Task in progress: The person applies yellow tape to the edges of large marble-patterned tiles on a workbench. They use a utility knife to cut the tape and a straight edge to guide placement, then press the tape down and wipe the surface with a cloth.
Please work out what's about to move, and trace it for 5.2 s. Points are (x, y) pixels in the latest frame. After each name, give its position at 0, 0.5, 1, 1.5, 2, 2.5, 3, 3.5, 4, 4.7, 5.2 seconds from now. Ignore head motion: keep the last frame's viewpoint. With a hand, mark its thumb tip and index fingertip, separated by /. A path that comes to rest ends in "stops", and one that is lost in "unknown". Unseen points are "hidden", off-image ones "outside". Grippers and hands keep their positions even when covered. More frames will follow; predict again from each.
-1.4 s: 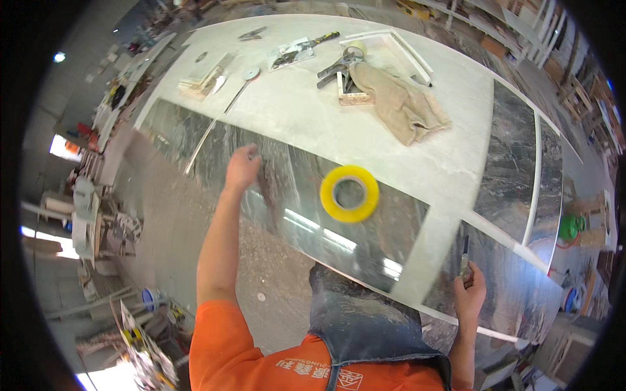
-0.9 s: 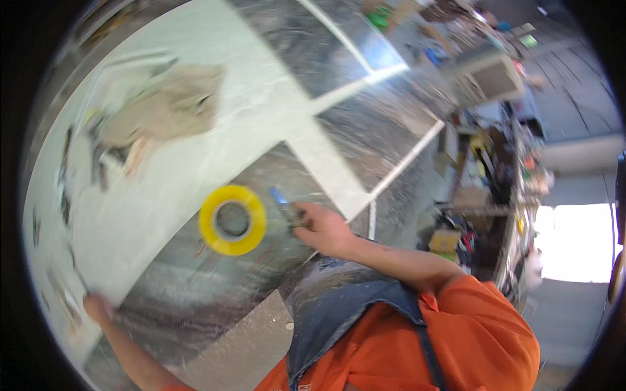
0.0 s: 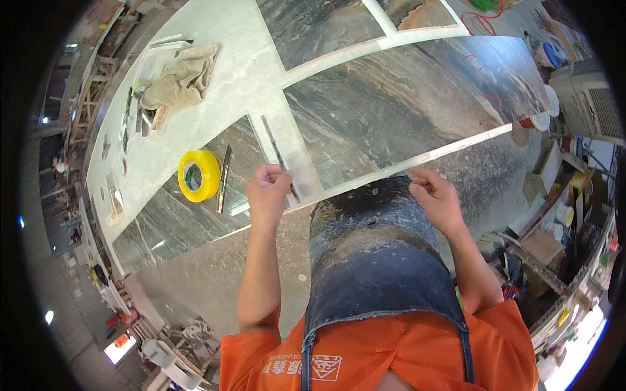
thin steel ruler: (280, 159) (305, 146) (309, 148) (310, 149) (310, 153) (310, 153) (310, 153) (304, 144) (275, 127) (275, 99) hidden
left hand: (281, 176)/(277, 172) (311, 159)/(303, 158) (307, 154)/(327, 123) stops
right hand: (404, 189)/(404, 174) (434, 192)/(436, 177) (407, 215)/(411, 201) (400, 216)/(405, 203) (398, 210)/(403, 197) (412, 124)/(413, 106) (394, 127)/(389, 110) (397, 127)/(395, 109) (309, 146)/(313, 121) (473, 73)/(487, 59) (565, 113)/(564, 108)

